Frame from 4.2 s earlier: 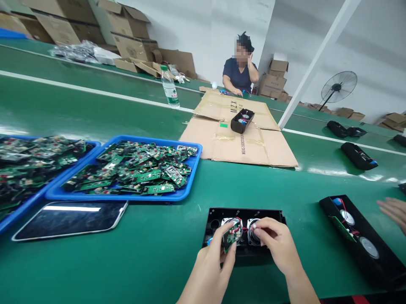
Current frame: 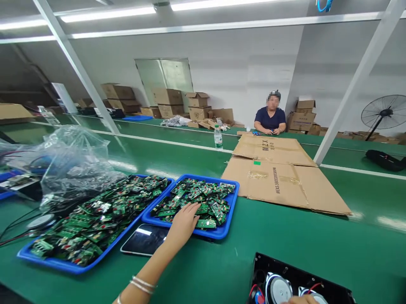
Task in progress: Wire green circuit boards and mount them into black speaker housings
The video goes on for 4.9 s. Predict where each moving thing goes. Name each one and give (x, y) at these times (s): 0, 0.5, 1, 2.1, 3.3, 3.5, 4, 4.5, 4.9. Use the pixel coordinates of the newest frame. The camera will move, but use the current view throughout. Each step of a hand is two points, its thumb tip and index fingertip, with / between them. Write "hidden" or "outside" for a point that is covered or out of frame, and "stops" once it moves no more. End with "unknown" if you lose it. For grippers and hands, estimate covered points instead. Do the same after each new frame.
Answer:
green circuit board: hidden hidden (212, 250) (231, 277) outside outside (233, 288) (235, 277) (233, 291)
left hand: (199, 214)/(203, 205) (203, 207)/(200, 205) (211, 238)/(216, 237) (238, 258)/(218, 272) (265, 300)/(251, 297) outside/(248, 303) (239, 265)/(235, 282) (242, 285)/(240, 270) (240, 295)/(245, 282)

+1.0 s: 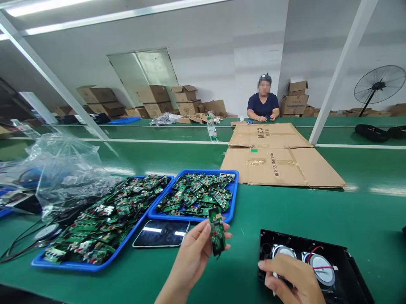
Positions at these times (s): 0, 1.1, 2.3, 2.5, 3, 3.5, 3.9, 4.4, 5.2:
green circuit board: (217, 231) (237, 250) (250, 284) (246, 291) (240, 260) (241, 251) (241, 263) (247, 275) (253, 282)
left hand: (215, 221)/(220, 221) (241, 233)/(225, 248) (269, 265)/(257, 264) (265, 269)/(255, 269) (244, 240)/(242, 255) (249, 256)/(245, 245) (247, 264)/(251, 254) (258, 282)/(252, 271) (259, 295)/(259, 273)

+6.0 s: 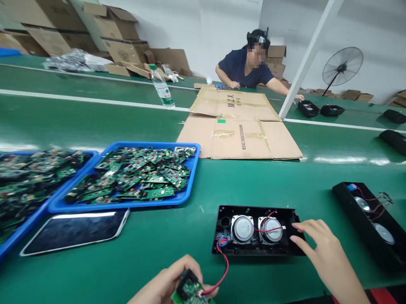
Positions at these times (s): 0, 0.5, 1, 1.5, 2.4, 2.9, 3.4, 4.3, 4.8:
green circuit board: (203, 251) (240, 231) (237, 229) (241, 232) (242, 230) (242, 233) (241, 228) (239, 225) (243, 224)
right hand: (293, 234)/(291, 228) (262, 229)/(258, 235) (253, 231)/(252, 243) (254, 233)/(252, 249) (254, 232)/(252, 246) (253, 231)/(250, 232) (283, 217)/(271, 216) (263, 233)/(260, 240) (257, 233)/(251, 236)

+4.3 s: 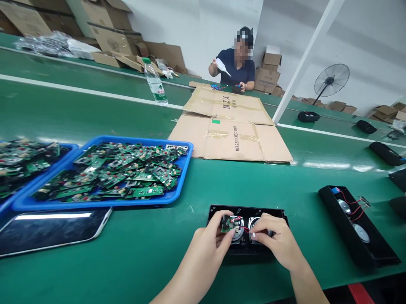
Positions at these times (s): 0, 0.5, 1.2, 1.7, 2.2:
green circuit board: (230, 225) (233, 224) (234, 225) (233, 226) (233, 233)
left hand: (235, 226)/(237, 219) (235, 226)/(239, 221) (234, 228)/(239, 221) (234, 228)/(240, 221) (238, 234)/(247, 226)
right hand: (252, 233)/(249, 239) (246, 232)/(240, 236) (246, 234)/(242, 240) (245, 233)/(241, 241) (240, 238)/(238, 235)

